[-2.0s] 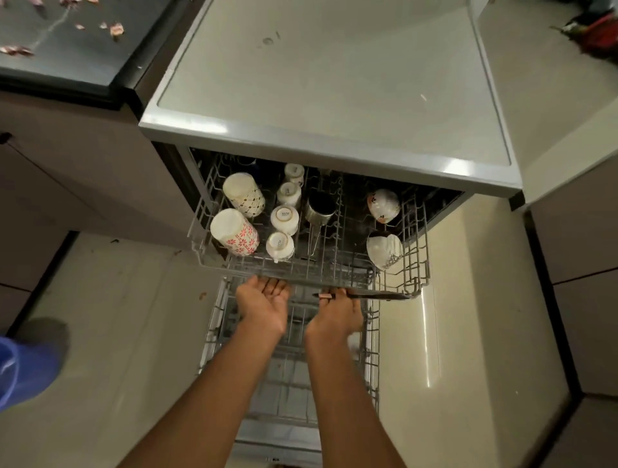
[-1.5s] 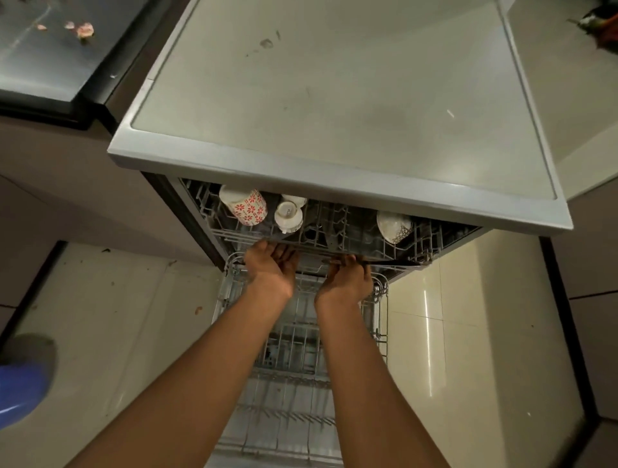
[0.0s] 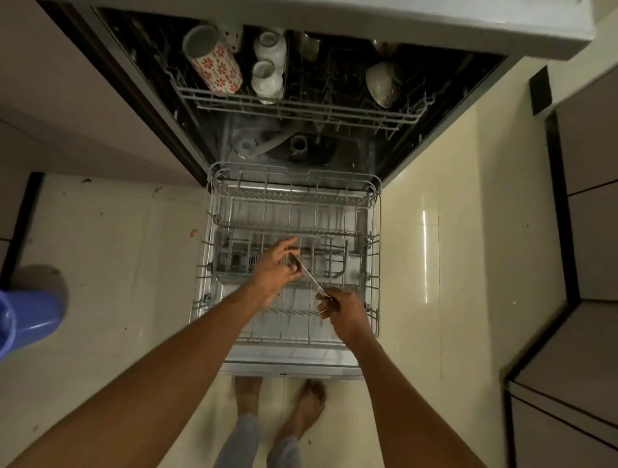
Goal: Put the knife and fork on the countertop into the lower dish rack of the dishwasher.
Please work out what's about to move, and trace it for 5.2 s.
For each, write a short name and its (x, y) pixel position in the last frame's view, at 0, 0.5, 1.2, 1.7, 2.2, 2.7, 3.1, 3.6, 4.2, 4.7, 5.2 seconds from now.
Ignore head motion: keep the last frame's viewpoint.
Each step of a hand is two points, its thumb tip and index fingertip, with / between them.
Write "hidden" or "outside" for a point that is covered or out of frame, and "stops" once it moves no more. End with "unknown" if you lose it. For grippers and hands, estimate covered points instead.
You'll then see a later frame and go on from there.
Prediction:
steel table knife: (312, 278) (319, 257) (317, 242) (317, 244) hidden hidden hidden hidden hidden hidden hidden
left hand: (295, 274)/(301, 242) (295, 253)/(297, 256) (288, 241)/(291, 243) (287, 240)/(296, 247) (289, 285)/(293, 285) (207, 360)/(215, 368) unknown
right hand: (329, 309)/(319, 300) (343, 263)/(342, 260) (341, 252)/(342, 243) (340, 253)/(341, 242) (346, 275)/(343, 268) (270, 331)/(278, 355) unknown

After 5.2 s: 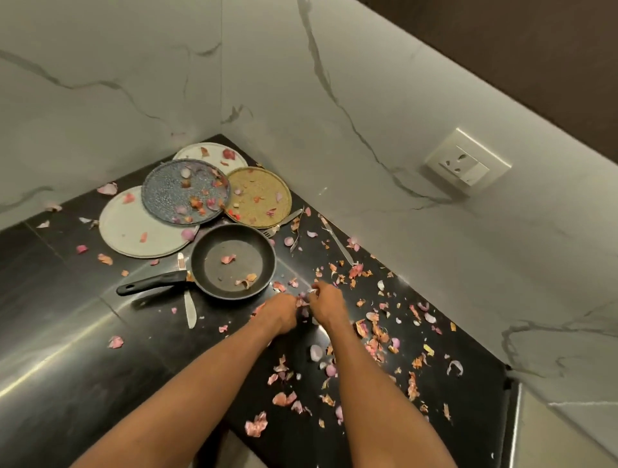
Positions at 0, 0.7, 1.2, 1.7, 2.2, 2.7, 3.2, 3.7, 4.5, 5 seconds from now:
steel fork: (295, 234) (299, 224) (309, 260) (357, 375) outside outside outside outside outside outside
left hand: (293, 316)/(294, 312) (285, 306)/(285, 297) (291, 311)/(291, 300) (311, 371)/(330, 357) outside outside outside outside outside outside
right hand: (311, 296)/(310, 294) (296, 245)/(295, 245) (312, 288)/(309, 282) (362, 387)/(364, 373) outside outside outside outside outside outside

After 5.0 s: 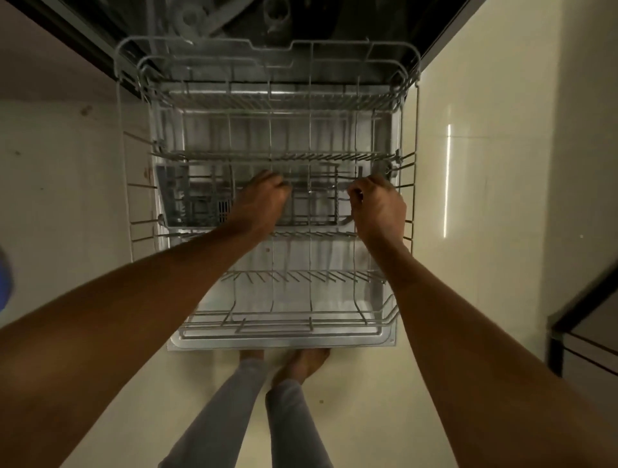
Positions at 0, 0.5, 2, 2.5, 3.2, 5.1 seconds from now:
left hand: (270, 204)/(278, 196) (282, 176)/(282, 179) unknown

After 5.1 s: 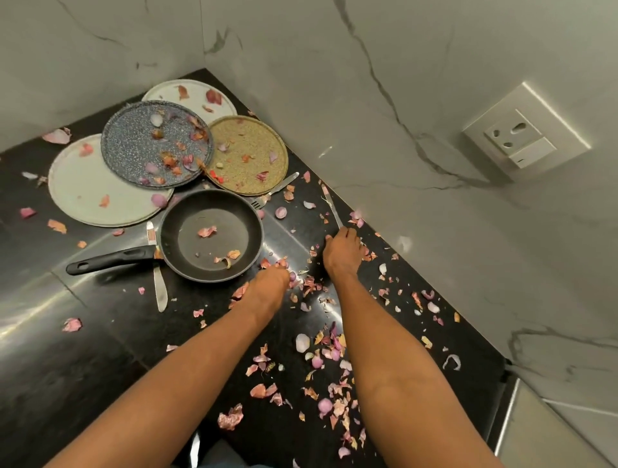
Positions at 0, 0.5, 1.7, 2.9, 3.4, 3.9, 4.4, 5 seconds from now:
steel table knife: (335, 213) (334, 221) (344, 363) outside outside outside outside outside
left hand: (292, 278)/(286, 274) (293, 278)/(286, 266) (310, 355)/(332, 331) outside outside outside outside outside
right hand: (331, 237)/(343, 231) (335, 240)/(337, 238) (353, 381)/(358, 375) outside outside outside outside outside

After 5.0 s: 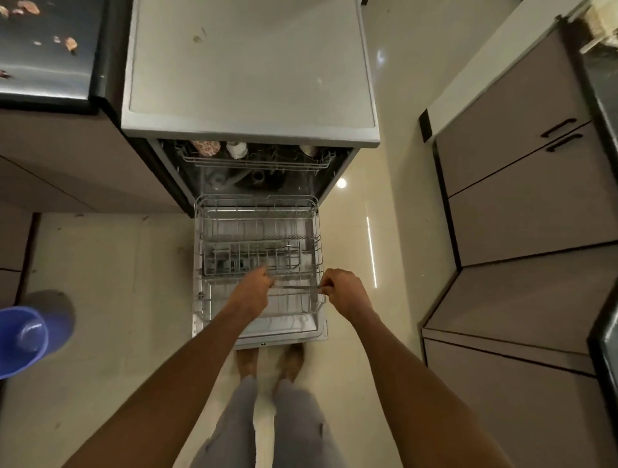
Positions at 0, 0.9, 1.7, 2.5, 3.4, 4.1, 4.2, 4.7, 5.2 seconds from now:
steel table knife: (296, 287) (278, 246) (278, 246) hidden hidden hidden hidden hidden hidden
left hand: (261, 290)/(273, 282) (258, 253)/(261, 251) (260, 259)/(262, 258) (248, 300)/(252, 304) outside outside outside outside outside
right hand: (323, 288)/(323, 289) (296, 248)/(294, 248) (297, 259)/(294, 254) (273, 289)/(271, 291) outside outside outside outside outside

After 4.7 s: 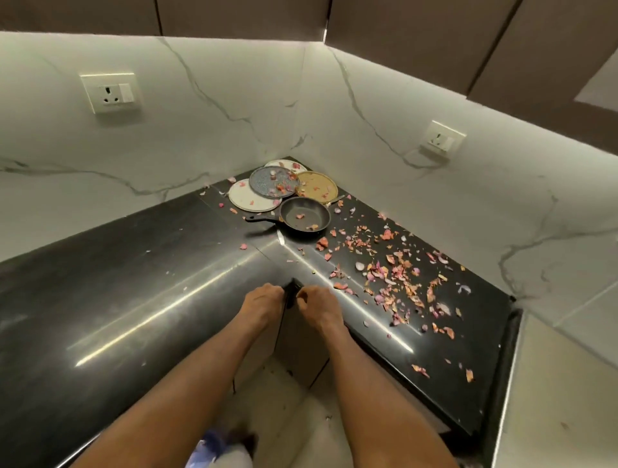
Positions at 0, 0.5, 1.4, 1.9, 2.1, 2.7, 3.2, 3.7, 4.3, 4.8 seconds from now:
steel table knife: (279, 233) (279, 233) (281, 229) (285, 236) (283, 237) (284, 239) (296, 247) (330, 257) (321, 293) (333, 389)
steel fork: (335, 201) (335, 201) (335, 201) (333, 201) (334, 203) (340, 216) (354, 215) (374, 245) (353, 311) (357, 404)
left hand: (276, 300)/(276, 303) (282, 245)/(282, 249) (285, 234)/(275, 234) (288, 238)/(284, 240) (282, 241)/(282, 240) (285, 238)/(284, 236) (301, 249)/(302, 249) (334, 260)/(335, 260) (337, 301)/(335, 303) (348, 419)/(346, 416)
right hand: (301, 296)/(298, 297) (311, 241)/(310, 247) (323, 198)/(322, 200) (330, 202)/(327, 202) (330, 208)/(329, 199) (338, 211)/(340, 211) (353, 212)/(355, 215) (362, 251)/(369, 250) (363, 296)/(350, 299) (368, 408)/(371, 400)

